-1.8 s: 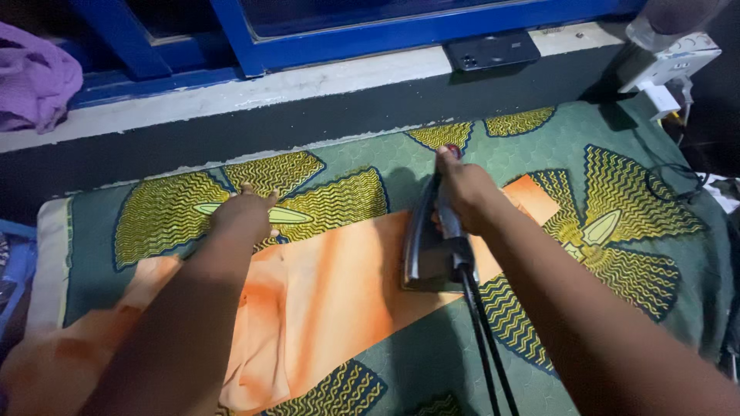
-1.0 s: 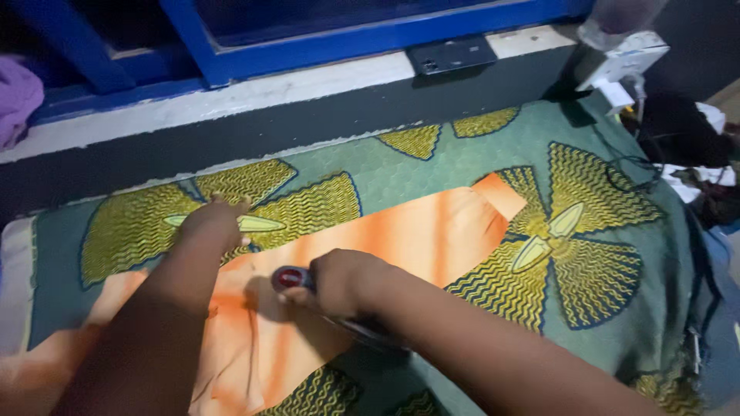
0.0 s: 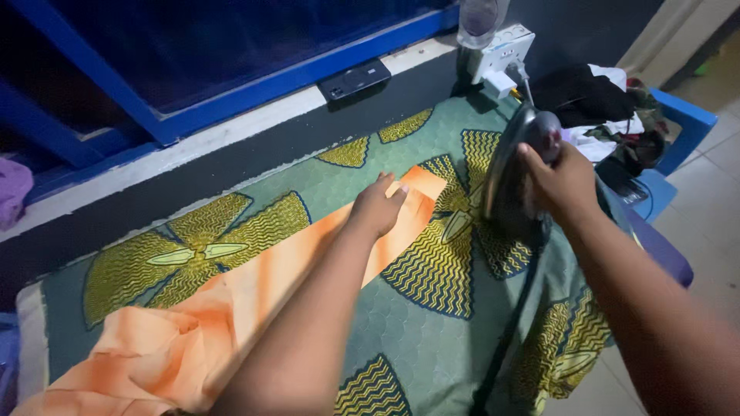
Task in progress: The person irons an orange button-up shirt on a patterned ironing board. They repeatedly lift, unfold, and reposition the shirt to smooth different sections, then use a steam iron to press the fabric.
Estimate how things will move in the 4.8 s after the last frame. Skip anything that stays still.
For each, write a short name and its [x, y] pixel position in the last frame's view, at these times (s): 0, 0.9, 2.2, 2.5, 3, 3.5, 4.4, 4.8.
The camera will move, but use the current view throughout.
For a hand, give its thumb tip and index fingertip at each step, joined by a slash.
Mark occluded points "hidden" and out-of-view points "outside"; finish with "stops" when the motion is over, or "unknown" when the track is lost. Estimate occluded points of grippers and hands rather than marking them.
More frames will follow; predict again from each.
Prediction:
black steam iron: [518, 179] [523, 229] stops
orange button-up shirt: [214, 324] [214, 324] outside outside outside outside hidden hidden
left hand: [405, 188]/[390, 173] [227, 301]/[218, 287] [63, 351]/[60, 334] outside unknown
right hand: [520, 151]/[539, 156] [272, 307]/[295, 296] outside outside unknown

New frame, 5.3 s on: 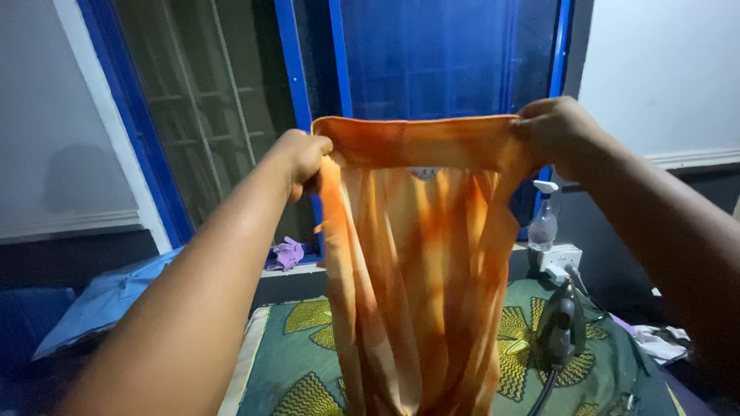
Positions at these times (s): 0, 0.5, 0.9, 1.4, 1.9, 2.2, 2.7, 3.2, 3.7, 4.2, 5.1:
orange button-up shirt: [419, 272] [423, 277] [430, 286] [423, 285] [416, 264] [418, 271] [419, 267] [395, 248] [403, 231] [390, 230] [400, 225]
left hand: [331, 144]/[333, 156] [359, 134]/[372, 140] [416, 164]/[419, 161] [403, 157]/[401, 145] [360, 133]/[361, 120] [340, 152]/[347, 141] [389, 163]/[374, 148] [343, 150]/[349, 144] [337, 146]/[342, 141] [362, 147]/[362, 147] [399, 173]/[404, 154]
right hand: [508, 120]/[503, 128] [469, 114]/[451, 120] [433, 132]/[416, 128] [433, 207]/[435, 200] [454, 205]/[452, 213] [444, 213]/[453, 203] [459, 175]/[461, 177] [465, 188]/[469, 185] [466, 159]/[469, 151] [439, 215]/[440, 205] [404, 150]/[401, 150]

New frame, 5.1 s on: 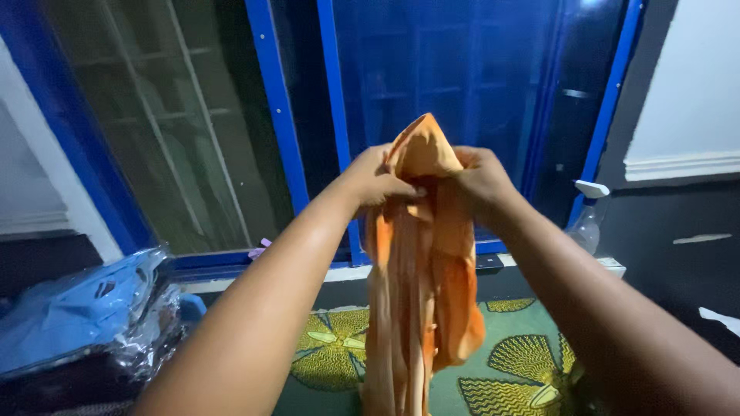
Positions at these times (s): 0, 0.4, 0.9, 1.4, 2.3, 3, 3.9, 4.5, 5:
orange button-up shirt: [419, 272] [445, 268] [435, 274] [427, 274] [401, 239] [515, 216] [426, 326] [430, 371] [426, 367]
left hand: [418, 196]/[423, 168] [376, 204]/[378, 207] [403, 153]/[411, 147] [410, 154]/[408, 136] [399, 95]/[391, 89] [509, 32]/[511, 11] [326, 288]/[321, 278] outside outside
right hand: [426, 167]/[422, 165] [452, 146]/[447, 146] [461, 139]/[459, 150] [426, 131]/[410, 133] [397, 254]/[415, 250] [578, 170]/[573, 179] [357, 368]/[366, 362] outside/[477, 411] outside

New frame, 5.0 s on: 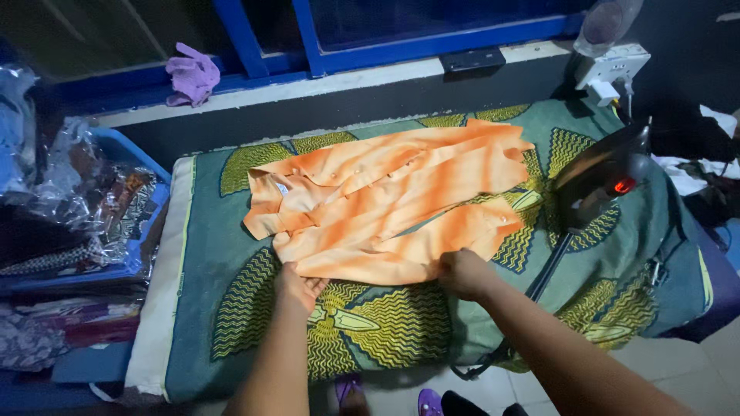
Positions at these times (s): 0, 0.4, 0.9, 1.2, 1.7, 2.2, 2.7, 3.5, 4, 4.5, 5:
black steam iron: [599, 179] [599, 179] [599, 179] [599, 179] [599, 179] [609, 169] [616, 176] stops
orange button-up shirt: [387, 202] [387, 206] [373, 202] [381, 200] [372, 199] [374, 195] [375, 198] [378, 201] [379, 198] [382, 199] [398, 207]
left hand: [294, 263]/[307, 260] [324, 268]/[327, 279] [304, 268]/[307, 272] [310, 268]/[314, 278] [272, 261]/[280, 253] [292, 253]/[282, 255] [279, 260]/[272, 261] [304, 269]/[310, 265] [295, 284]/[296, 287] [281, 270]/[293, 270] [308, 291]/[310, 293]
right hand: [442, 272]/[445, 269] [400, 257]/[395, 259] [454, 258]/[458, 260] [456, 258]/[464, 258] [499, 270]/[515, 292] [534, 228]/[557, 208] [541, 236]/[554, 232] [384, 290]/[392, 285] [433, 225]/[431, 228] [475, 196]/[475, 200] [536, 221]/[530, 214]

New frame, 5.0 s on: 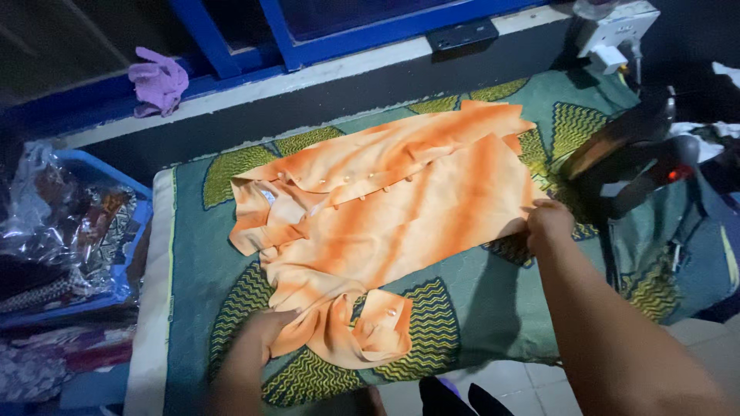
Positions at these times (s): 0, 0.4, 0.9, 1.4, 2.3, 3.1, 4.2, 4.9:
orange button-up shirt: [387, 208] [386, 214] [394, 219] [390, 223] [395, 261] [398, 293] [387, 230] [386, 229]
left hand: [299, 307]/[302, 308] [296, 304]/[294, 294] [299, 315]/[307, 305] [298, 353]/[321, 342] [310, 319]/[327, 303] [308, 390]/[301, 401] [289, 318]/[288, 323] [278, 318]/[285, 323]
right hand: [534, 210]/[528, 201] [551, 220]/[550, 211] [556, 222]/[556, 215] [546, 228]/[555, 219] [352, 330]/[353, 314] [386, 388]/[382, 377] [538, 237]/[533, 239] [534, 232]/[527, 231]

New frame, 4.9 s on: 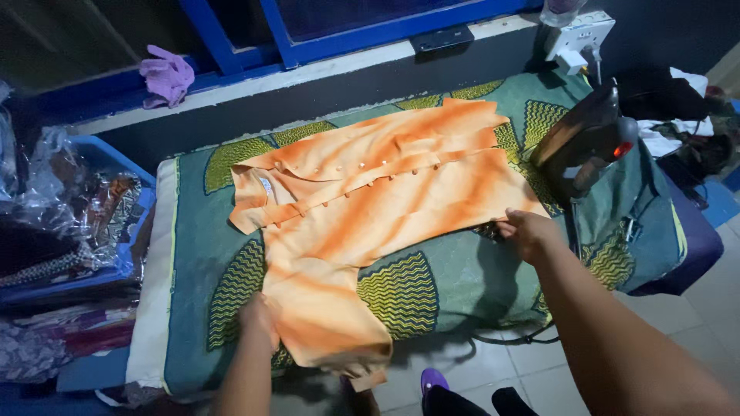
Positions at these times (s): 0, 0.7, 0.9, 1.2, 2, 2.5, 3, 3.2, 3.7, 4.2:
orange button-up shirt: [376, 202] [375, 222] [374, 227] [377, 229] [373, 220] [375, 221] [366, 202] [356, 205] [347, 226] [349, 220]
left hand: [275, 291]/[282, 297] [270, 319]/[275, 321] [266, 324]/[260, 326] [265, 334]/[256, 337] [279, 264]/[272, 266] [236, 258]/[230, 261] [265, 226]/[261, 224] [238, 234]/[236, 233] [192, 272]/[192, 272] [290, 206]/[282, 201]
right hand: [513, 213]/[507, 213] [518, 227]/[517, 230] [518, 242]/[519, 244] [528, 245]/[532, 246] [531, 230]/[538, 219] [474, 224]/[484, 218] [376, 193]/[387, 180] [375, 197]/[386, 185] [385, 213]/[391, 205] [489, 203]/[503, 201]

